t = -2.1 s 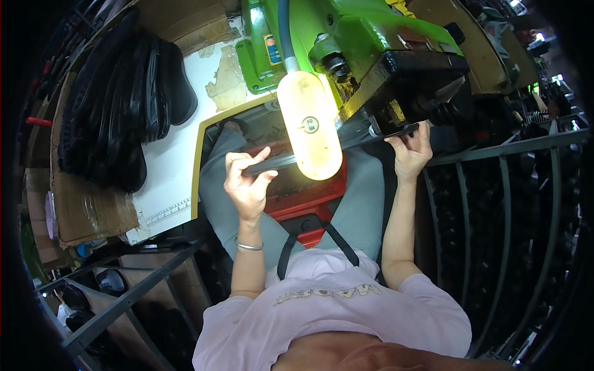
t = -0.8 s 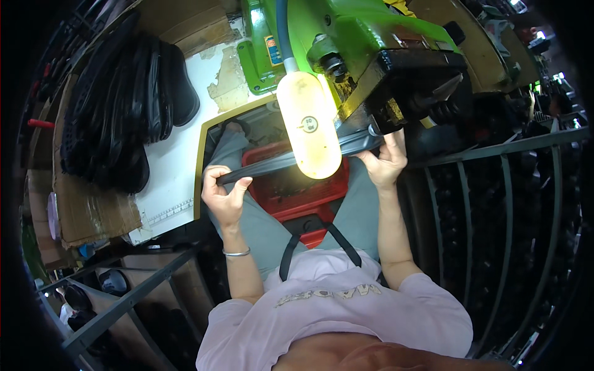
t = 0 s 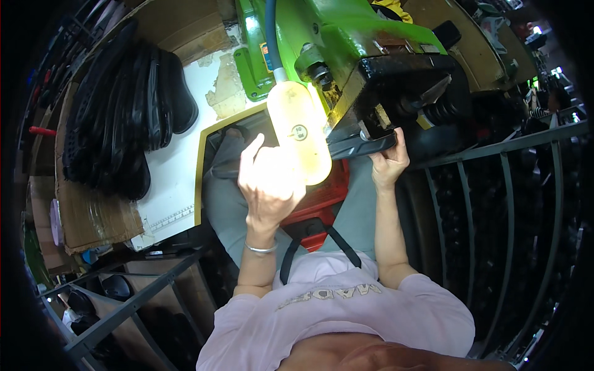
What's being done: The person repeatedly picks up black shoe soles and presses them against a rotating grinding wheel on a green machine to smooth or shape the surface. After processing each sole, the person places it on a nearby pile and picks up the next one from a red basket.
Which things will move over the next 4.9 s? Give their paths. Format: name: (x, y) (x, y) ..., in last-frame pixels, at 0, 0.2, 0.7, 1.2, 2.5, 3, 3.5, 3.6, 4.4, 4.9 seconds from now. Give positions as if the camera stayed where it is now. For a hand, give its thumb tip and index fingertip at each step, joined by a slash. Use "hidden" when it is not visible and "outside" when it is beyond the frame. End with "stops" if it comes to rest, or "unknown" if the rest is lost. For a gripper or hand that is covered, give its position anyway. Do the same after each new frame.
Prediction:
black shoe sole: (327, 151) (321, 152) (266, 172) (270, 167) (276, 157) (311, 153) (329, 146) (317, 149) (454, 124) (446, 80)
left hand: (295, 168)/(293, 154) (295, 167)/(288, 156) (258, 179)/(247, 170) (279, 171)/(268, 158) (290, 165)/(281, 147) (320, 160)/(297, 145) (286, 164)/(268, 149) (264, 171)/(250, 156) (363, 198)/(364, 182) (188, 152)/(179, 143)
right hand: (361, 149)/(387, 124) (358, 151)/(382, 123) (321, 159)/(337, 132) (326, 155)/(342, 134) (321, 150)/(333, 134) (334, 149)/(337, 141) (381, 143)/(398, 134) (362, 147)/(381, 135) (474, 156)/(489, 126) (465, 95)/(473, 89)

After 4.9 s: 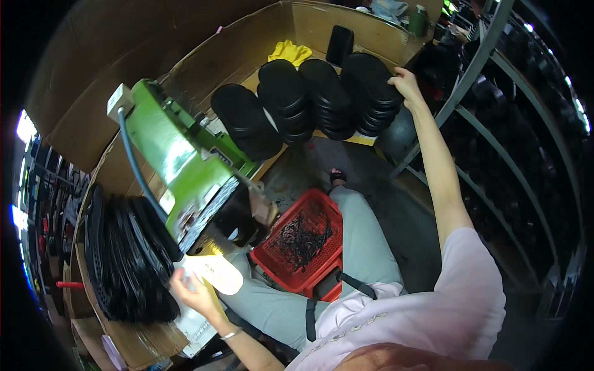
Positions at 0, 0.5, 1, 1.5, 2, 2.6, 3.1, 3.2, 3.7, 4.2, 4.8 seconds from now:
black shoe sole: (369, 78) (367, 75) (367, 75) (367, 75) (319, 93) (322, 92) (325, 102) (312, 100) (327, 129) outside hidden
stack of black shoe soles: (373, 107) (373, 107) (373, 107) (373, 107) (373, 107) (370, 98) (383, 108) (371, 105) (377, 126) (488, 15) hidden
stack of black shoe soles: (328, 97) (328, 97) (328, 97) (328, 97) (328, 97) (328, 97) (344, 126) (331, 124) (339, 134) outside hidden
left hand: (191, 273)/(181, 269) (170, 256)/(155, 245) (180, 271)/(168, 271) (245, 255)/(236, 254) (344, 103)/(325, 118) (347, 126)/(318, 142) (312, 126)/(329, 133) (294, 115)/(322, 119) (322, 143)/(326, 140) outside unknown
right hand: (389, 82)/(394, 69) (375, 177)/(371, 167) (343, 217)/(337, 211) (377, 177)/(378, 174) (404, 81)/(386, 87) (393, 92)/(377, 101) (413, 100)/(388, 106) (406, 88)/(377, 92) (402, 120)/(388, 114) unknown

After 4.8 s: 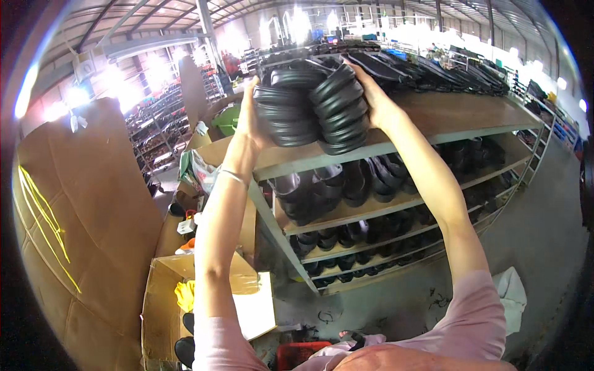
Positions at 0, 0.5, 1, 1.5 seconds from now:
black shoe sole: (292, 78) (285, 96) (282, 94) (279, 82)
stack of black shoe soles: (288, 111) (287, 124) (278, 130) (278, 129)
left hand: (254, 77)/(288, 90) (253, 93)/(284, 106) (253, 99)/(263, 114) (266, 94)/(263, 78)
right hand: (348, 61)/(326, 81) (356, 73)/(338, 86) (366, 83)/(348, 90) (368, 84)/(349, 88)

